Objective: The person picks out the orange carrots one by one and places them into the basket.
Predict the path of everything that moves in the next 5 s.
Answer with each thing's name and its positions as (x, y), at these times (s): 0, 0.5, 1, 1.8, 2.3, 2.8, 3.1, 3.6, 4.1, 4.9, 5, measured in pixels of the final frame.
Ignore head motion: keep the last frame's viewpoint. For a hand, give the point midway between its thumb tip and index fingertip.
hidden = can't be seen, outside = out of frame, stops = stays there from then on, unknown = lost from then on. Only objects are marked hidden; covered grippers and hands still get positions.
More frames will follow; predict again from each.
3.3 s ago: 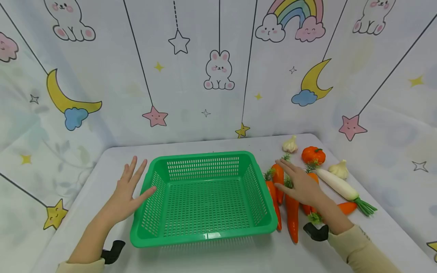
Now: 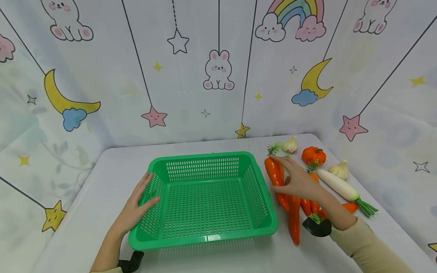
orange carrot: (278, 180) (255, 182) (231, 181) (194, 189) (182, 198) (174, 202) (170, 203) stops
right hand: (272, 173) (248, 173) (224, 173) (186, 185) (174, 194) (167, 197) (164, 197) (165, 196) (176, 191) (224, 176) (229, 173)

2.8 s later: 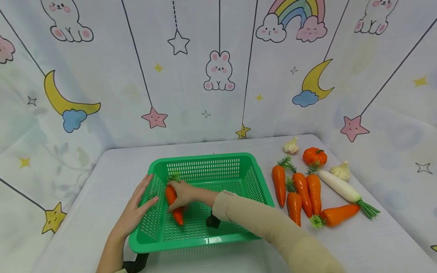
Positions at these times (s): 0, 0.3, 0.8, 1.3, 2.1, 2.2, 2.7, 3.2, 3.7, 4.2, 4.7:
right hand: (167, 198) (164, 199) (165, 197) (177, 193) (224, 177) (230, 175) (256, 165) (270, 165) (277, 171) (278, 175) (275, 175)

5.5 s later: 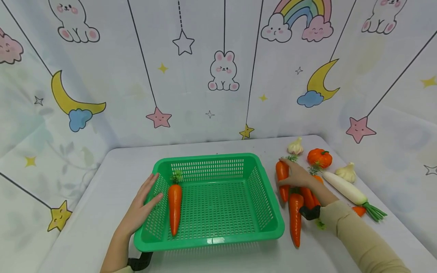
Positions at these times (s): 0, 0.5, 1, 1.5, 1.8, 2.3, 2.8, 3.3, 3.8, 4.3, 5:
orange carrot: (283, 180) (281, 168) (269, 163) (248, 163) (236, 164) (218, 171) (204, 182) (197, 192) (194, 199) (193, 202) (193, 203)
right hand: (280, 171) (277, 159) (267, 153) (244, 154) (231, 155) (213, 162) (198, 174) (191, 186) (188, 193) (188, 194) (190, 188)

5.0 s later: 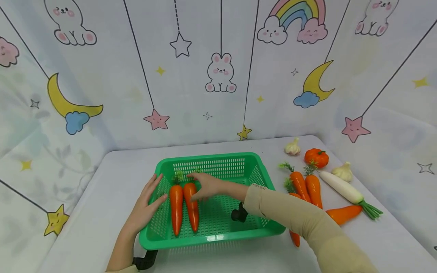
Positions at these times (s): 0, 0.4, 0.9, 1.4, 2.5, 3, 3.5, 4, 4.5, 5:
orange carrot: (294, 219) (294, 219) (294, 219) (294, 219) (294, 219) (294, 219) (294, 219) (294, 219) (291, 214) (292, 200)
right hand: (189, 189) (193, 185) (210, 179) (237, 177) (291, 184) (295, 190) (293, 200) (290, 205) (291, 204) (295, 189)

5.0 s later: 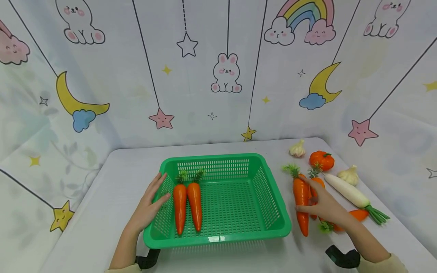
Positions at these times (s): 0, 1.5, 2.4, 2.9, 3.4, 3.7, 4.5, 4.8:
orange carrot: (302, 204) (238, 177) (211, 193) (212, 200) (207, 206) (205, 207) (210, 207) (210, 207)
right hand: (300, 191) (233, 166) (206, 184) (205, 192) (202, 197) (200, 197) (204, 192) (208, 187)

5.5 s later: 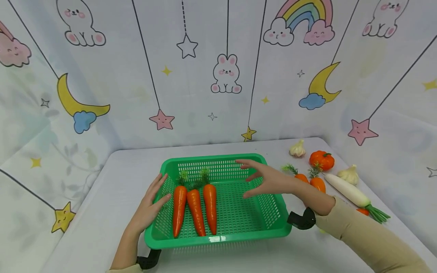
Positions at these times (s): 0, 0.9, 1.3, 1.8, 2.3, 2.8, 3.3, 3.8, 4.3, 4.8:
orange carrot: (303, 183) (303, 183) (303, 183) (303, 183) (303, 183) (298, 194) (296, 194) (294, 182) (277, 175) (256, 174)
right hand: (240, 177) (290, 170) (303, 174) (305, 180) (302, 184) (297, 187) (296, 186) (297, 172) (280, 162) (256, 160)

